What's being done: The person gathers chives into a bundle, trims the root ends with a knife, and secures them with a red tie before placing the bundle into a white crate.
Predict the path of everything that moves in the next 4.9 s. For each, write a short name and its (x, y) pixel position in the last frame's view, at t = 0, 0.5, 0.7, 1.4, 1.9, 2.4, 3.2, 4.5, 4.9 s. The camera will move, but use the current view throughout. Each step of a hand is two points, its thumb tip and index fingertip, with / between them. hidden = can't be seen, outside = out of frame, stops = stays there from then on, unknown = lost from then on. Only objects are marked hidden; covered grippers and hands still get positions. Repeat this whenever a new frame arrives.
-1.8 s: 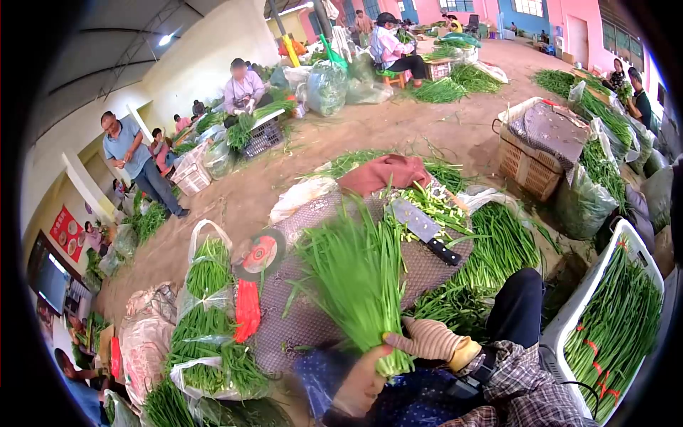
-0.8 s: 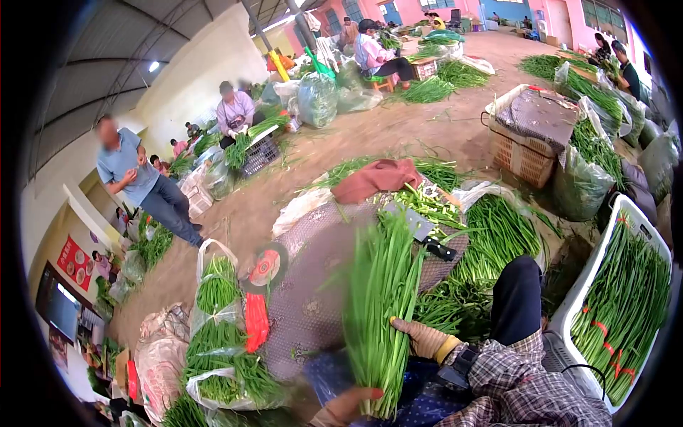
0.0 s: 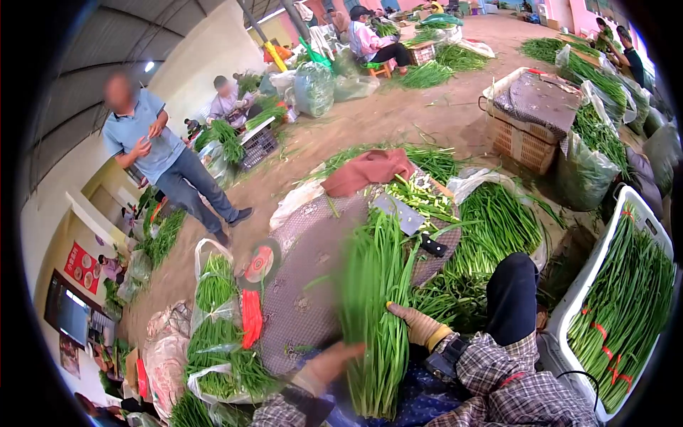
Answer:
bunch of green chives: (378, 312) (376, 311) (373, 297) (380, 289) (359, 295) (361, 300) stops
left hand: (366, 349)/(370, 342) (370, 320)/(371, 313) (379, 328)/(373, 307) (386, 320)/(386, 292) (361, 289)/(361, 278) (300, 298)/(317, 301) (285, 311)/(299, 319) (277, 328)/(290, 333) (276, 336)/(289, 341)
right hand: (391, 301)/(378, 306) (381, 309)/(375, 297) (385, 297)/(374, 283) (382, 280)/(379, 267) (350, 266)/(342, 265) (353, 268)/(355, 269) (350, 269)/(361, 268) stops

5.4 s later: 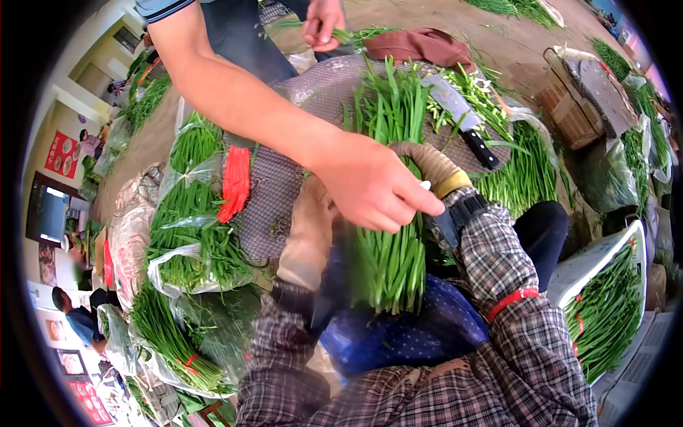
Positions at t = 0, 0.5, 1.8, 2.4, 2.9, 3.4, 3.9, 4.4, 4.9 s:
bunch of green chives: (391, 181) (395, 173) (394, 172) (395, 171) (396, 170) (398, 188) (427, 85) (380, 57) (399, 57)
left hand: (359, 218)/(372, 226) (415, 230)/(428, 240) (415, 238)/(422, 232) (415, 236)/(430, 237) (415, 232)/(426, 231) (405, 211)/(403, 208) (490, 148)/(453, 83) (397, 78)/(382, 39) (435, 21)/(419, 6)
right hand: (391, 144)/(382, 150) (391, 149)/(388, 168) (390, 155)/(414, 195) (391, 163)/(406, 190) (388, 156)/(395, 175) (395, 139)/(383, 144) (427, 20)/(402, 2) (348, 64)/(339, 5) (399, 29)/outside

